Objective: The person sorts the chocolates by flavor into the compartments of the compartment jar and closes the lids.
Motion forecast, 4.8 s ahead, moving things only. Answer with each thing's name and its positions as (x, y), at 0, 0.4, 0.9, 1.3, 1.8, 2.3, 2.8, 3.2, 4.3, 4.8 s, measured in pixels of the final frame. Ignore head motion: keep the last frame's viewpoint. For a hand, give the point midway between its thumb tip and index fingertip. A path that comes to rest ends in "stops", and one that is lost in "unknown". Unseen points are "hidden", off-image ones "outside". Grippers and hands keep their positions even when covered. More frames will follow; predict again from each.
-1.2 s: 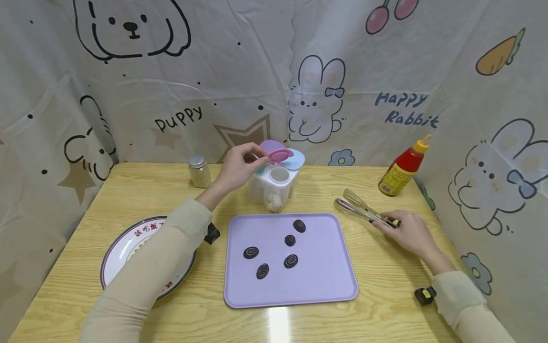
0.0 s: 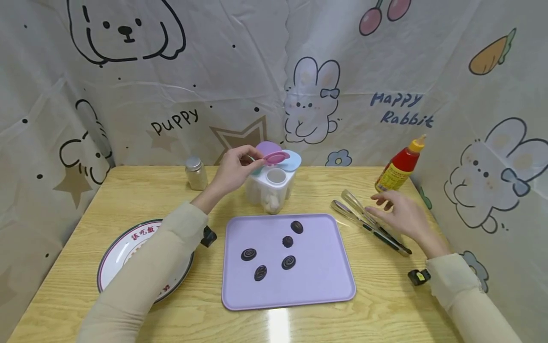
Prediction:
left hand: (264, 160) (263, 166) (264, 171) (265, 177) (270, 181) (271, 182) (274, 183) (284, 185) (257, 176) (259, 175)
right hand: (366, 203) (336, 177) (293, 171) (283, 178) (281, 185) (282, 186) (287, 176) (283, 163) (287, 174) (282, 180)

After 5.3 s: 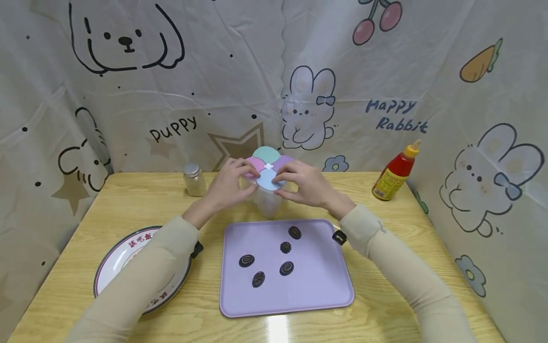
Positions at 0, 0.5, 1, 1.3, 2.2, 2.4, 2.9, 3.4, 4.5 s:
metal tongs: (336, 214) (336, 214) (336, 214) (336, 214) (336, 214) (336, 214) (336, 214) (336, 214) (356, 214)
left hand: (258, 182) (259, 183) (261, 178) (260, 173) (260, 163) stops
right hand: (274, 187) (274, 187) (275, 179) (278, 171) (297, 167) (315, 177) (356, 202) (365, 221) (363, 221)

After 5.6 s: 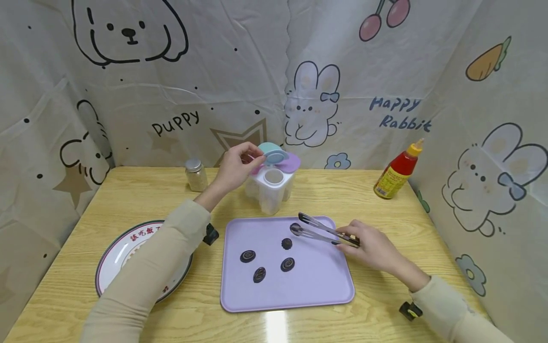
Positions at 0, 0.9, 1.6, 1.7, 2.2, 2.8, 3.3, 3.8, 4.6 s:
metal tongs: (325, 232) (324, 233) (332, 216) (333, 209) (317, 180) (306, 177) (315, 179) (330, 207) (321, 243)
oval dark chocolate: (295, 229) (295, 228) (297, 208) (296, 199) (280, 170) (274, 170) (267, 202) stops
right hand: (334, 238) (331, 240) (337, 223) (338, 216) (324, 187) (315, 184) (322, 188) (333, 215) (326, 246)

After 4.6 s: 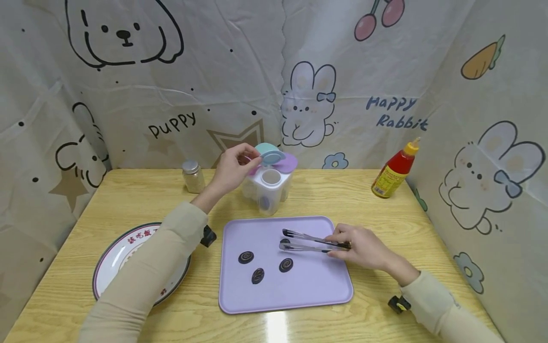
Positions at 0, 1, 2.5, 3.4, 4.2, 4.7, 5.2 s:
metal tongs: (315, 243) (314, 239) (303, 177) (309, 183) (327, 225) (321, 255) (320, 263)
small round dark chocolate: (285, 243) (285, 237) (273, 171) hidden hidden hidden hidden
right hand: (324, 246) (325, 242) (314, 184) (321, 190) (338, 228) (332, 255) (329, 263)

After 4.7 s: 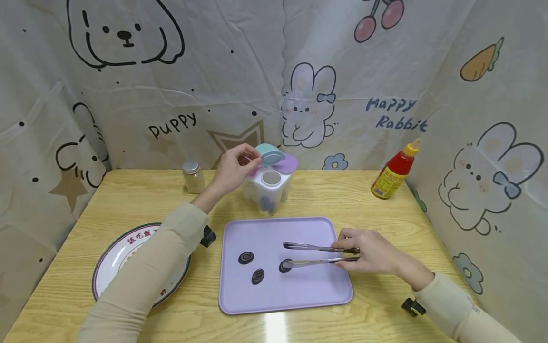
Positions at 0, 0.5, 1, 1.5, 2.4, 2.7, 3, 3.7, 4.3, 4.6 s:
metal tongs: (321, 255) (320, 263) (318, 263) (315, 262) (318, 208) (314, 184) (309, 176) (308, 176) (316, 199) (313, 220)
oval dark chocolate: (286, 266) (286, 266) (286, 265) (281, 264) (281, 203) (278, 179) (274, 171) hidden hidden hidden
right hand: (332, 255) (329, 263) (327, 263) (326, 263) (332, 216) (328, 194) (322, 183) (319, 181) (327, 205) (324, 223)

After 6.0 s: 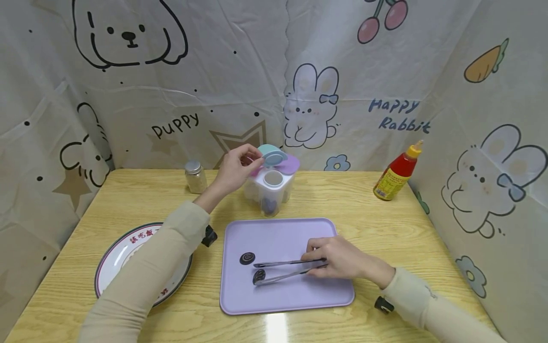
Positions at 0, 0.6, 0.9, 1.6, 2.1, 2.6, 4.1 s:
metal tongs: (292, 270) (290, 271) (290, 272) (303, 248) (316, 203) (310, 177) (297, 228)
oval dark chocolate: (259, 276) (259, 276) (258, 276) (271, 248) (280, 199) (277, 172) hidden
right hand: (303, 266) (301, 267) (302, 268) (318, 250) (328, 210) (322, 183) (308, 230)

